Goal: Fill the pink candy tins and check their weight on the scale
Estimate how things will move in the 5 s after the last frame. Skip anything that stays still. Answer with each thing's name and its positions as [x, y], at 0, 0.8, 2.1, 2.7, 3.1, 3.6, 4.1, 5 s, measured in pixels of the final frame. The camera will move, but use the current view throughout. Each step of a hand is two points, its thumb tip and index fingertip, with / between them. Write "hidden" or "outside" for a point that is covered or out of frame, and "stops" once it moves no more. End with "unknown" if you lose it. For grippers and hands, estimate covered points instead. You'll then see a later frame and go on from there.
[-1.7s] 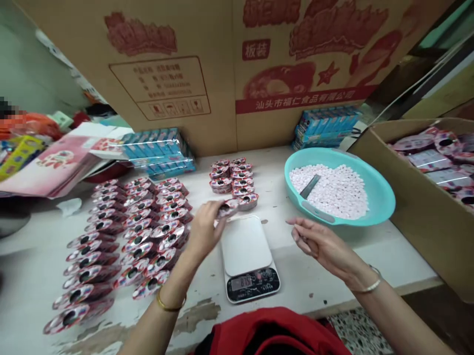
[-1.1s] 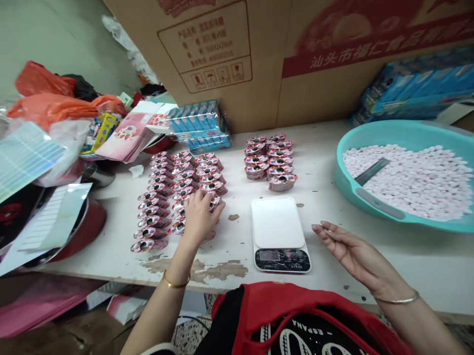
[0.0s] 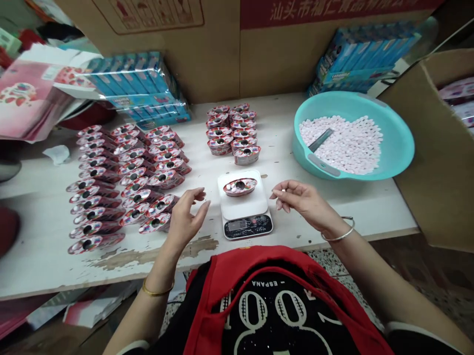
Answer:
left hand: [208, 202]/[205, 190] [228, 210]/[224, 190] [211, 217]/[209, 208] stops
right hand: [272, 191]/[275, 194] [236, 182]/[232, 185] [338, 147]/[342, 150] [242, 182]/[238, 184] [246, 171]/[246, 170] [251, 180]/[253, 179] [260, 181]/[252, 184] [287, 166]/[285, 167]

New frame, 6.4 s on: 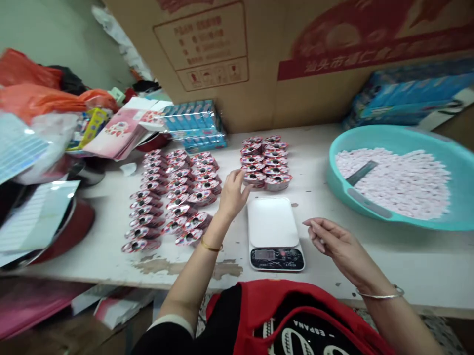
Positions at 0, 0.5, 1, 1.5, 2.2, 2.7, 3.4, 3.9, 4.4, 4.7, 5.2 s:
pink oval candy tin: [190, 237] [198, 236] [272, 213] stops
left hand: [248, 185]/[246, 173] [196, 245]/[197, 243] [278, 222]/[274, 207] [232, 239]/[232, 232] [232, 239]/[232, 231] [273, 236]/[277, 214] [233, 244]/[233, 233] [233, 246]/[233, 236] stops
right hand: [310, 223]/[303, 225] [292, 233]/[290, 223] [314, 237]/[310, 230] [296, 222]/[297, 222] [267, 213]/[265, 214] [393, 165]/[397, 163] [379, 177]/[388, 177] [276, 208]/[270, 210] [275, 202]/[273, 205] [297, 201]/[296, 201] [278, 212]/[278, 215]

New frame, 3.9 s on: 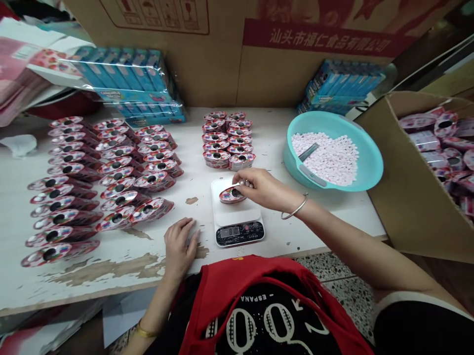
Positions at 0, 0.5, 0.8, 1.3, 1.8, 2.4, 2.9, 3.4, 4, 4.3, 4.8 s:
pink oval candy tin: [233, 195] [233, 195] [233, 195] [233, 195] [233, 195] [233, 195] [233, 195] [218, 169] stops
pink oval candy tin: [151, 210] [151, 210] [151, 210] [151, 210] [151, 210] [151, 210] [151, 210] [151, 210] [152, 211] [170, 204] [232, 194]
left hand: [197, 231]/[196, 221] [197, 231]/[196, 221] [197, 230]/[197, 222] [197, 230]/[196, 221] [197, 230]/[197, 221] [197, 230]/[197, 221] [200, 226]/[197, 214] [219, 174]/[219, 161] [163, 212]/[155, 201] [170, 212]/[171, 211] [227, 202]/[224, 179]
right hand: [240, 185]/[235, 187] [239, 179]/[238, 182] [259, 176]/[259, 177] [243, 188]/[242, 192] [233, 185]/[233, 185] [260, 206]/[245, 193] [247, 201]/[236, 180] [281, 193]/[278, 190] [272, 205]/[270, 203] [259, 207]/[260, 210] [260, 194]/[256, 196]

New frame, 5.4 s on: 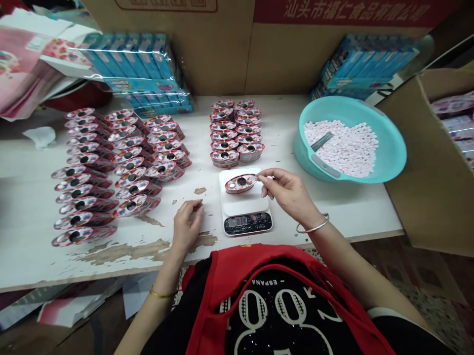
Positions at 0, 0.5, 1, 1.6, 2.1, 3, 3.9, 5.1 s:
pink oval candy tin: [241, 183] [241, 183] [241, 183] [241, 183] [241, 183] [241, 183] [269, 166] [269, 154]
pink oval candy tin: [164, 172] [164, 172] [164, 172] [164, 172] [164, 172] [164, 172] [164, 172] [234, 177]
left hand: [203, 208]/[204, 201] [232, 202]/[232, 183] [236, 200]/[240, 181] [212, 198]/[211, 184] [207, 205]/[206, 192] [204, 210]/[203, 199] [263, 173]/[266, 159] [232, 181]/[229, 180]
right hand: [258, 176]/[256, 178] [243, 172]/[237, 175] [279, 151]/[274, 147] [320, 157]/[322, 156] [285, 149]/[286, 153] [270, 169]/[268, 166] [292, 176]/[287, 180] [277, 192]/[274, 192]

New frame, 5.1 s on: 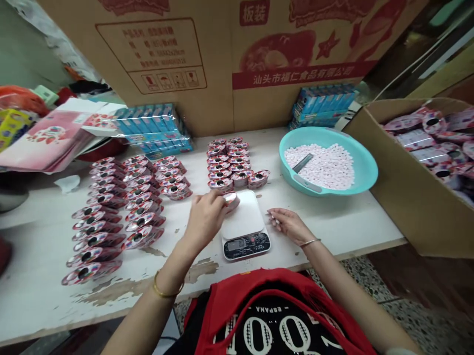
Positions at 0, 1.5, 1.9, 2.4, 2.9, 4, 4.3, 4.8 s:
pink oval candy tin: [230, 202] [258, 210] stops
left hand: [227, 205]/[225, 205] [227, 228]/[226, 221] [227, 228]/[228, 222] [222, 230]/[223, 224] [223, 229]/[224, 223] [221, 230]/[221, 225] [221, 230]/[221, 224] [246, 221]/[240, 204]
right hand: [269, 212]/[269, 212] [263, 206]/[260, 210] [261, 205]/[252, 203] [314, 165]/[314, 163] [321, 176]/[319, 174] [266, 198]/[262, 199] [294, 189]/[290, 189] [292, 206]/[290, 204]

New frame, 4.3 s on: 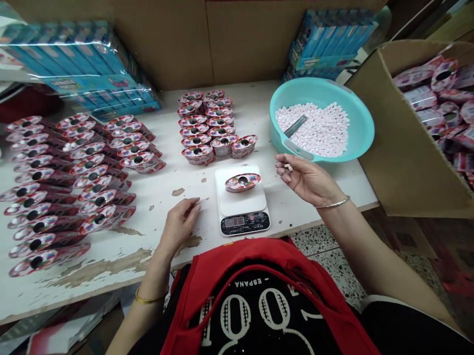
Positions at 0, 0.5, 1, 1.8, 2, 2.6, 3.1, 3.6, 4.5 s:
left hand: [200, 206]/[201, 199] [227, 195]/[220, 176] [246, 189]/[242, 171] [239, 188]/[239, 177] [245, 189]/[241, 178] [210, 179]/[210, 172] [223, 180]/[223, 174] [211, 184]/[211, 178] [207, 191]/[208, 187]
right hand: [283, 157]/[279, 157] [279, 178]/[277, 175] [263, 172]/[257, 171] [246, 173]/[236, 167] [263, 162]/[254, 155] [286, 169]/[289, 167] [272, 170]/[275, 178] [315, 127]/[311, 125] [255, 168]/[253, 175]

